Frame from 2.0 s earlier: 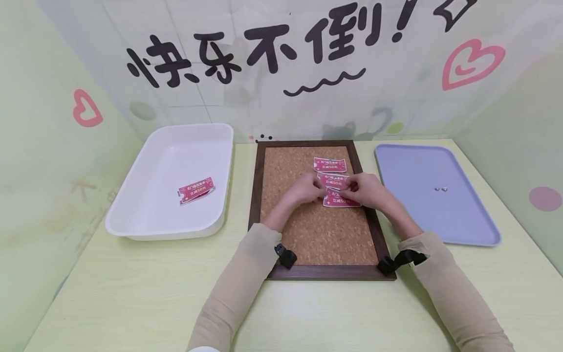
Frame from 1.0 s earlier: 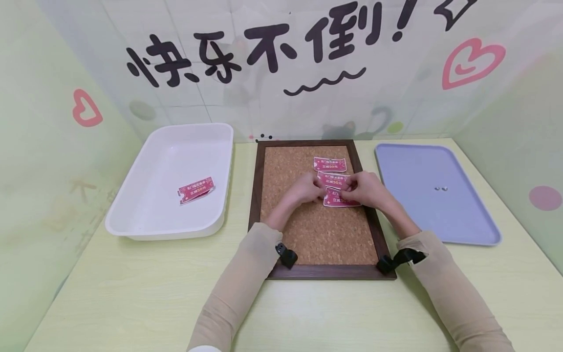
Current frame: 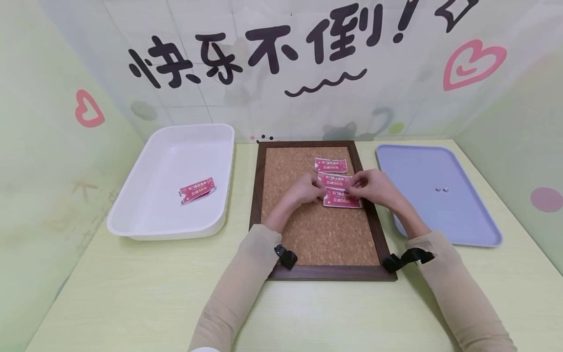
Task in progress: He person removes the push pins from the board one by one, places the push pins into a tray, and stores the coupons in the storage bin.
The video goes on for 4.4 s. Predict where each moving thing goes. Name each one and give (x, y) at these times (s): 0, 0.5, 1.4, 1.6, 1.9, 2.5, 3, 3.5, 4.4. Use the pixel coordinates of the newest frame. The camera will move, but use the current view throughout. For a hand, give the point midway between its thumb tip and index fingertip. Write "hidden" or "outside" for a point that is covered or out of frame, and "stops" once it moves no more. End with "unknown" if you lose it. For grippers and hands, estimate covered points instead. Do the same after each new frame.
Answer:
pink coupon: (341, 198) (332, 194) (300, 188) (292, 186) (275, 182) (246, 176) (220, 174) (204, 181) (196, 189)
silver push pin: (347, 189) (357, 177) (380, 174) (386, 174) (393, 175) (415, 174) (438, 177) (449, 185) (448, 191)
left hand: (327, 194) (318, 188) (284, 184) (274, 182) (257, 180) (226, 177) (201, 175) (187, 182) (177, 192)
right hand: (350, 190) (361, 180) (384, 175) (389, 174) (397, 176) (421, 173) (441, 176) (451, 185) (453, 192)

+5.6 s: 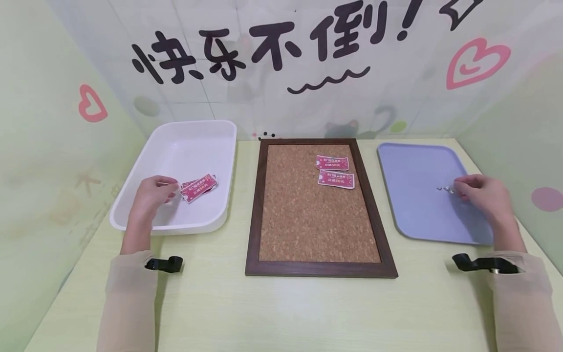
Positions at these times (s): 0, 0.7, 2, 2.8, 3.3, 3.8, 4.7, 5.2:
left hand: (176, 184) (192, 171) (257, 171) (293, 172) (307, 173) (315, 176) (322, 176) (322, 178)
right hand: (461, 183) (442, 174) (392, 168) (361, 164) (346, 170) (343, 176) stops

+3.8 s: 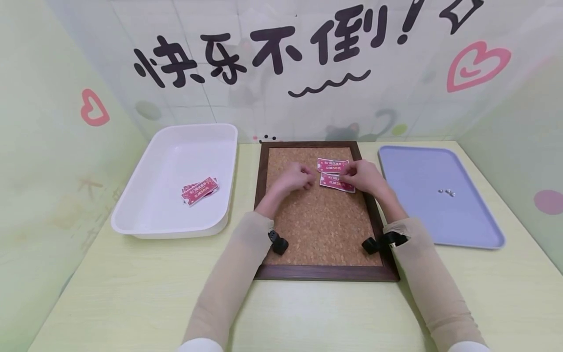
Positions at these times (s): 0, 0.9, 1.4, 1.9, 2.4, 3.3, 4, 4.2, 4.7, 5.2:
pink coupon: (336, 182) (336, 182) (336, 182) (336, 182) (336, 182) (336, 182) (334, 182) (331, 180) (318, 170) (296, 166)
silver push pin: hidden hidden hidden hidden hidden (340, 176) (348, 173) (349, 169) (352, 165) (367, 166)
left hand: (316, 179) (323, 179) (323, 181) (323, 181) (321, 181) (321, 182) (317, 182) (316, 179) (301, 172) (277, 170)
right hand: (344, 179) (344, 179) (344, 180) (344, 181) (344, 181) (346, 180) (351, 173) (352, 170) (356, 168) (370, 167)

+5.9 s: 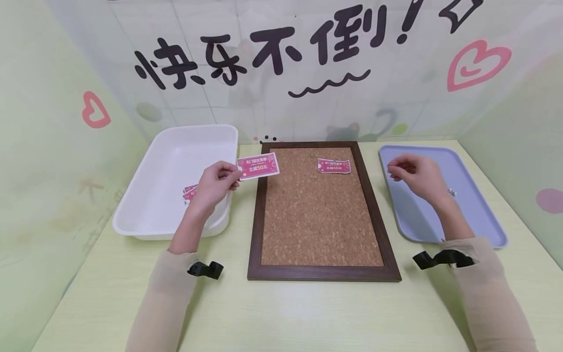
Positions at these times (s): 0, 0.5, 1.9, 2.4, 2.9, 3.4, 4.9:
pink coupon: (258, 166) (234, 170) (207, 187) (205, 191) stops
silver push pin: (389, 167) (412, 171) (458, 189) (457, 191) stops
left hand: (239, 172) (216, 178) (188, 193) (187, 197) (186, 196) (184, 189) (220, 180)
right hand: (392, 168) (418, 170) (462, 189) (461, 193) (464, 190) (466, 184) (427, 166)

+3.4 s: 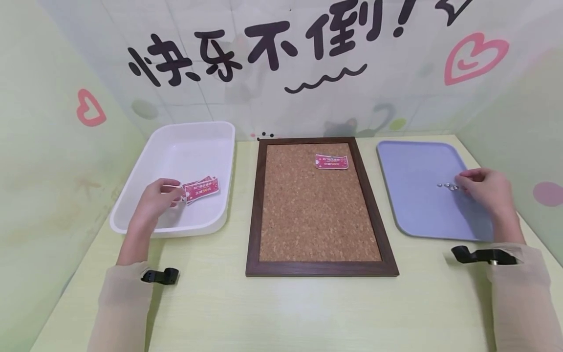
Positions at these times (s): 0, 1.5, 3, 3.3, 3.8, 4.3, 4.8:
left hand: (180, 187) (216, 177) (284, 167) (293, 167) (302, 168) (310, 165) (316, 162)
right hand: (464, 178) (425, 161) (361, 166) (352, 162) (340, 158) stops

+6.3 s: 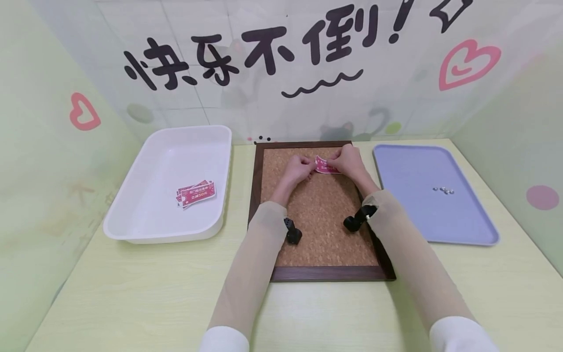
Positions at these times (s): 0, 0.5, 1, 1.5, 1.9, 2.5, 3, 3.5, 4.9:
pink coupon: (326, 166) (326, 166) (326, 166) (326, 166) (326, 166) (327, 166) (327, 165) (325, 168) (298, 165)
silver push pin: hidden hidden hidden hidden hidden (329, 161) (329, 159) (333, 159) (367, 170)
left hand: (317, 164) (316, 165) (316, 166) (315, 166) (315, 166) (315, 166) (314, 166) (310, 170) (281, 169)
right hand: (331, 162) (329, 164) (330, 163) (331, 162) (332, 162) (332, 161) (334, 159) (336, 159) (369, 171)

